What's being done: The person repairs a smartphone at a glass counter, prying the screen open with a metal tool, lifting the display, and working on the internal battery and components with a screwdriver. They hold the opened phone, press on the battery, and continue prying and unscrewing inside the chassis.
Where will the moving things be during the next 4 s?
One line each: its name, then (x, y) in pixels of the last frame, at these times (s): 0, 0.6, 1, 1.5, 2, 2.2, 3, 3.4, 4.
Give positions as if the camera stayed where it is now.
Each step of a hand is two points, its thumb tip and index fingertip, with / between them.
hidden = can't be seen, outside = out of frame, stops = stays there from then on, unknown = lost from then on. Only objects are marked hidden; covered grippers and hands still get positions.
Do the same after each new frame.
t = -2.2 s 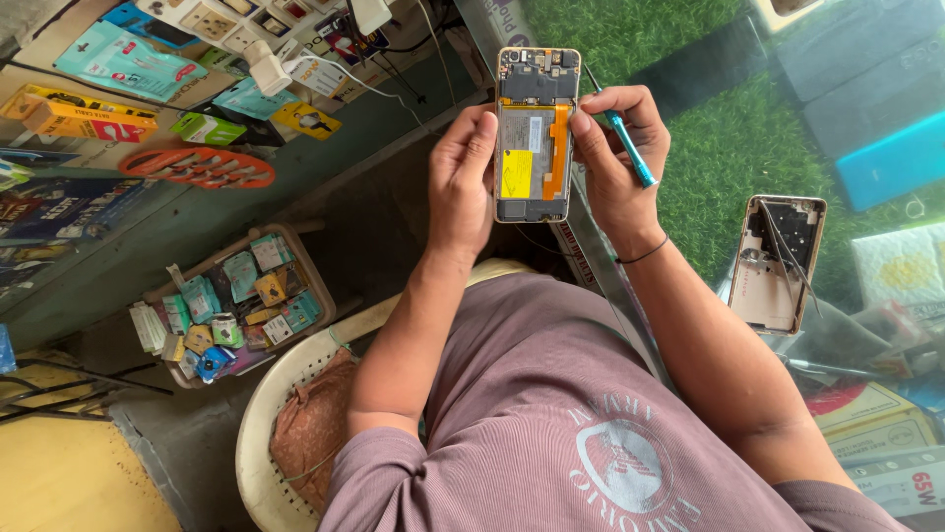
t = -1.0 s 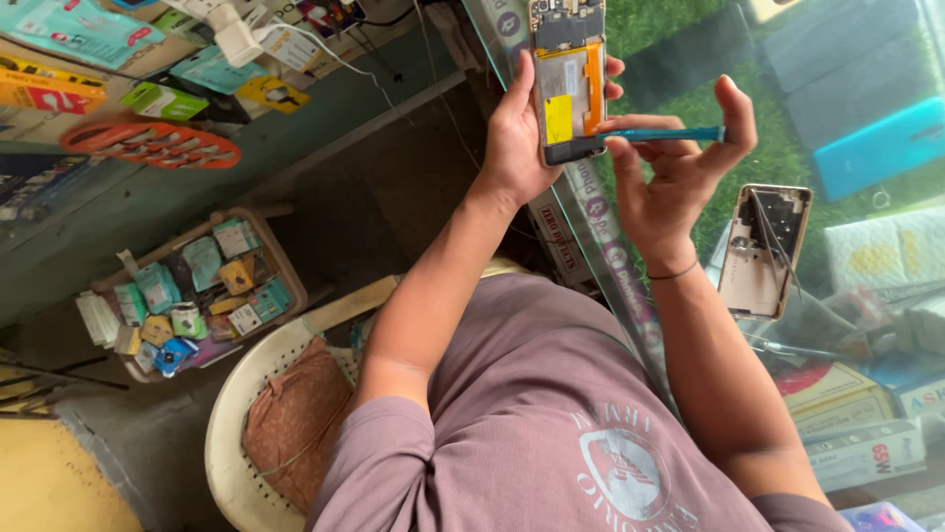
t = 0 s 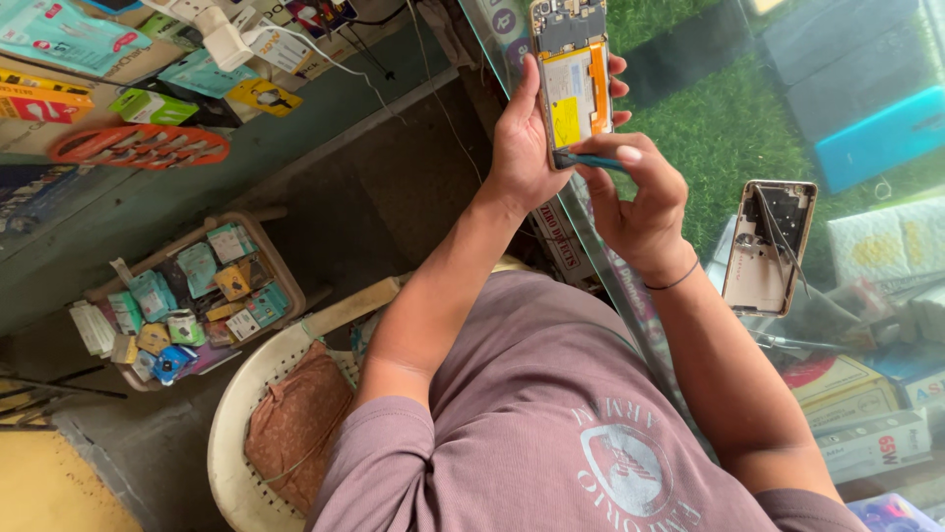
opened smartphone with exposed battery: (574, 83) (573, 90) (576, 84) (572, 75) (570, 73) (568, 76) (556, 62) stops
blue screwdriver: (594, 160) (572, 156) (569, 149) (566, 141) (563, 133) hidden hidden hidden hidden
left hand: (519, 56)/(599, 51) (517, 62)/(599, 55) (520, 56)/(604, 49) (520, 50)/(605, 39) (516, 47)/(605, 37) (515, 50)/(600, 37) (507, 47)/(588, 29) stops
right hand: (582, 162)/(624, 145) (564, 152)/(580, 128) (546, 156)/(571, 116) (563, 154)/(578, 106) (562, 144)/(561, 107) (541, 147)/(540, 115) (558, 150)/(527, 114) (556, 147)/(527, 111) (560, 142)/(542, 94)

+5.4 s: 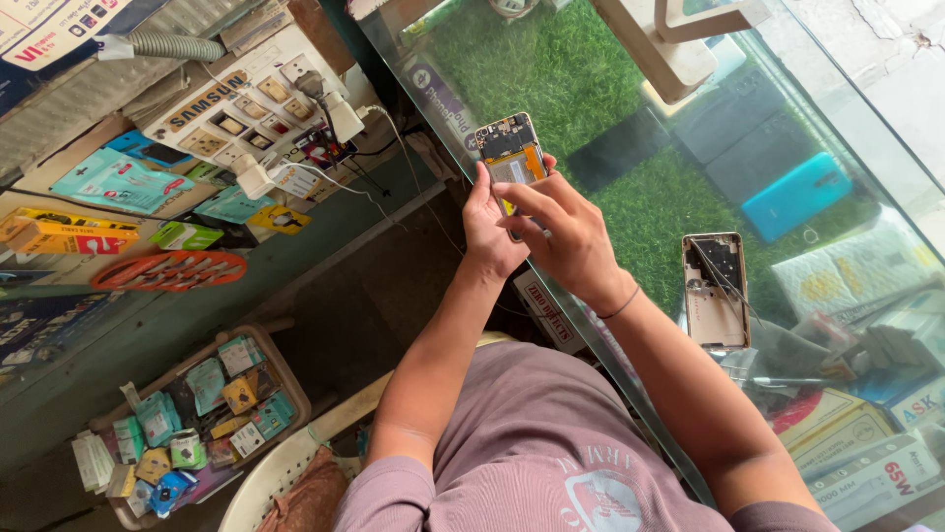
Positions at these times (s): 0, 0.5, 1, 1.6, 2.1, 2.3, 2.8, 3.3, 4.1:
blue screwdriver: (511, 211) (522, 195) (519, 201) (517, 206) (532, 211) (534, 217) (518, 229) (513, 236) (518, 221)
left hand: (474, 159)/(532, 145) (477, 157)/(532, 139) (479, 157)/(537, 140) (484, 156)/(550, 145) (483, 154)/(548, 137) (483, 149)/(548, 134) (486, 148)/(553, 140) stops
right hand: (506, 223)/(500, 182) (524, 213)/(516, 162) (528, 224)/(517, 191) (519, 230)/(519, 198) (531, 225)/(536, 210) (536, 230)/(541, 218) (533, 241)/(529, 230) (540, 240)/(538, 236) (528, 233)/(540, 226)

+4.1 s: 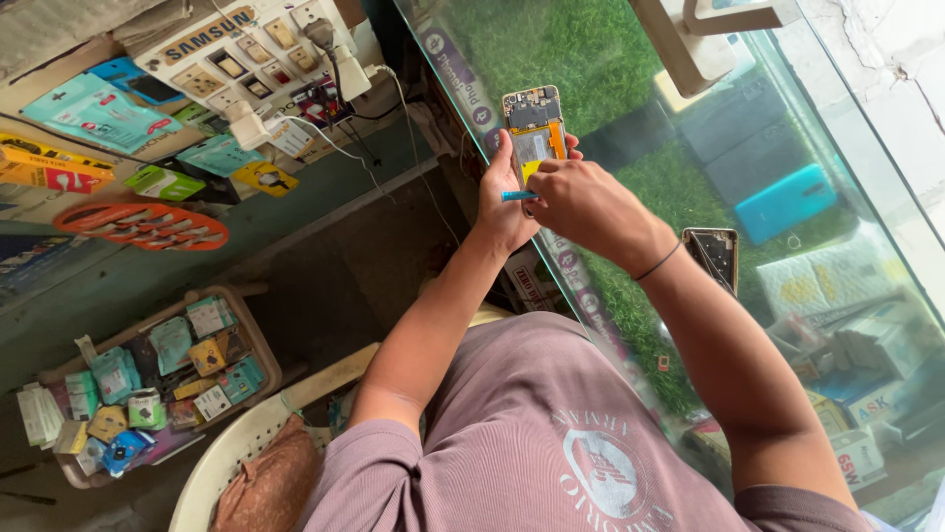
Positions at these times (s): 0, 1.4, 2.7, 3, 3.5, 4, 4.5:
blue screwdriver: (521, 197) (532, 177) (522, 181) (710, 204) (717, 280) (779, 322) (666, 413)
left hand: (497, 120)/(567, 120) (496, 117)/(562, 107) (493, 116)/(563, 107) (492, 119)/(559, 113) (488, 123)/(552, 115) (486, 130)/(549, 125) (483, 132)/(543, 126)
right hand: (530, 210)/(542, 204) (532, 200)/(541, 188) (528, 197)/(538, 185) (668, 216)/(685, 213) (704, 303)/(724, 296) (736, 328)/(763, 334) (642, 447)/(668, 423)

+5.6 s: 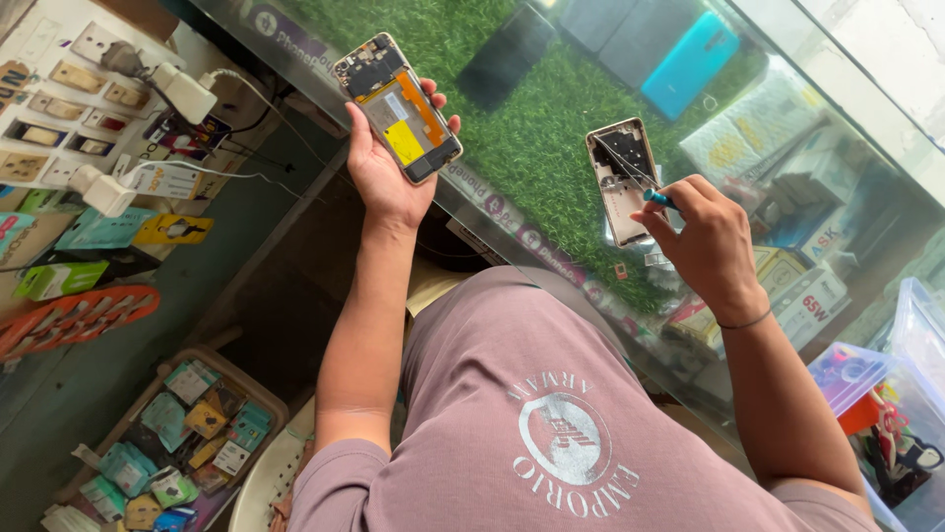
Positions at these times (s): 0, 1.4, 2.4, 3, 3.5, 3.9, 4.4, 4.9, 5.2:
blue screwdriver: (656, 197) (652, 165) (673, 182) (601, 196) (664, 246) (660, 248) (595, 207) (633, 181) (649, 222)
rose-gold phone back cover: (626, 180) (626, 180) (626, 180) (561, 206) stops
metal tweezers: (628, 167) (625, 164) (667, 160) (676, 173) stops
small metal shield bracket: (657, 259) (657, 259) hidden hidden (662, 261) (656, 260) (582, 219) (570, 222) (570, 222)
right hand: (636, 213)/(658, 205) (636, 189)/(654, 173) (628, 218)/(675, 181) (577, 252)/(600, 167) (653, 276)/(663, 248) (644, 270)/(658, 254) (577, 221)/(582, 205) (608, 172)/(597, 172) (623, 204)/(607, 186)

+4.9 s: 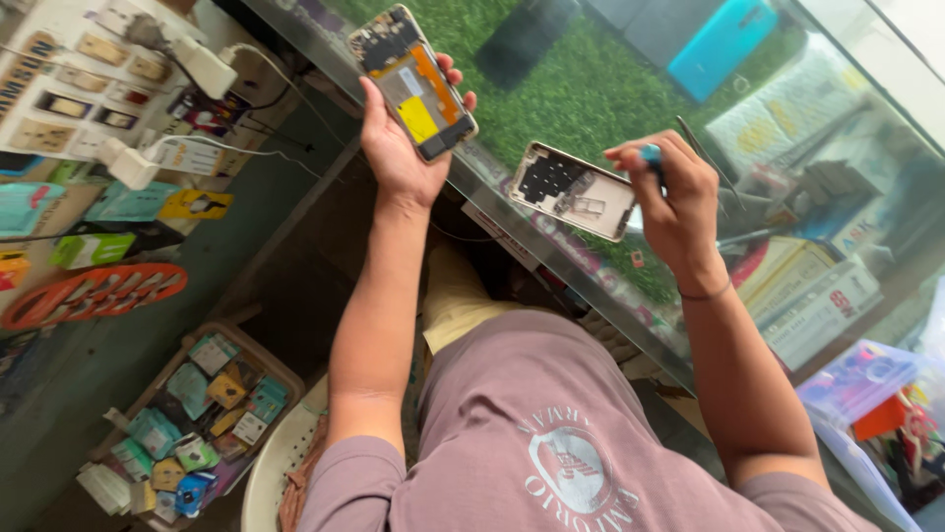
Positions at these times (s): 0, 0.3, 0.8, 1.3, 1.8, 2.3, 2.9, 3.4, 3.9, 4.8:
opened smartphone with exposed battery: (412, 84) (412, 87) (415, 94) (420, 256) (445, 337) (454, 345) (452, 335) (456, 332) (450, 333) (447, 331)
blue screwdriver: (653, 163) (667, 206) (656, 274) (572, 329) (502, 375) (475, 347) (464, 351) (465, 358) (498, 347) (493, 353)
left hand: (356, 71)/(424, 37) (359, 75)/(422, 45) (359, 82)/(421, 55) (378, 245)/(423, 236) (410, 315)/(450, 295) (425, 321)/(456, 295) (425, 310)/(455, 291) (428, 306)/(461, 287) (423, 308)/(454, 285) (419, 307)/(451, 283)
right hand: (627, 153)/(615, 153) (640, 186)/(624, 167) (637, 258)/(623, 237) (579, 310)/(572, 295) (496, 376)/(496, 363) (466, 339)/(491, 350) (458, 348)/(482, 358) (460, 354)/(478, 362) (492, 340)/(517, 357) (485, 350)/(512, 363)

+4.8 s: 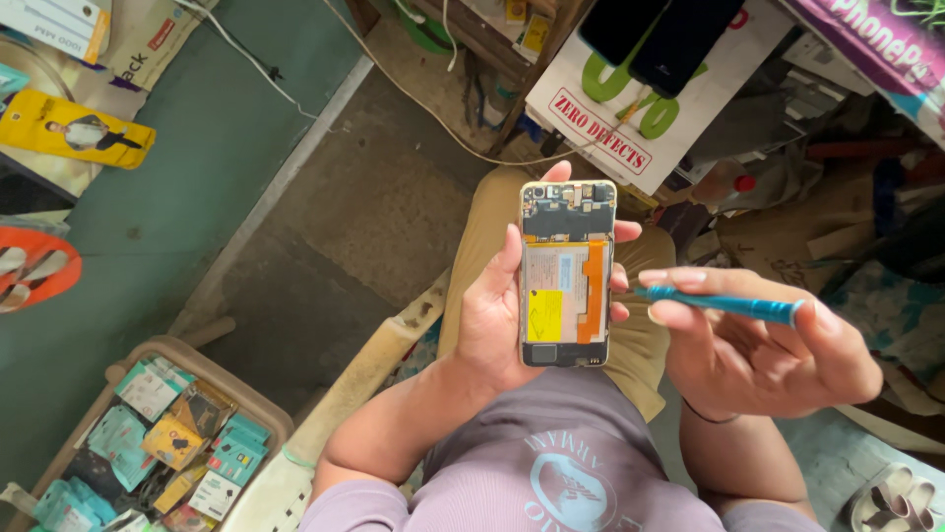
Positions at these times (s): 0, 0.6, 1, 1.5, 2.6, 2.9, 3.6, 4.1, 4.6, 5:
opened smartphone with exposed battery: (565, 273) (559, 261) (550, 253) (494, 196) (476, 171) (479, 171) (485, 168) (471, 153) (447, 140) (443, 142)
blue screwdriver: (712, 301) (655, 356) (622, 338) (530, 280) (488, 236) (493, 229) (503, 211) (491, 194) (465, 178) (462, 173)
left hand: (502, 221)/(560, 172) (492, 210)/(549, 159) (483, 205)/(537, 153) (426, 156)/(470, 96) (418, 129)/(457, 76) (424, 127)/(464, 74) (433, 123)/(473, 75) (416, 113)/(454, 59) (390, 94)/(426, 40) (385, 101)/(418, 46)
right hand: (670, 303)/(810, 310) (619, 366)/(739, 365) (594, 344)/(668, 330) (498, 295)/(532, 283) (493, 242)/(488, 239) (487, 242)/(486, 230) (497, 218)/(515, 179) (477, 204)/(504, 154) (470, 188)/(477, 141) (454, 192)/(475, 123)

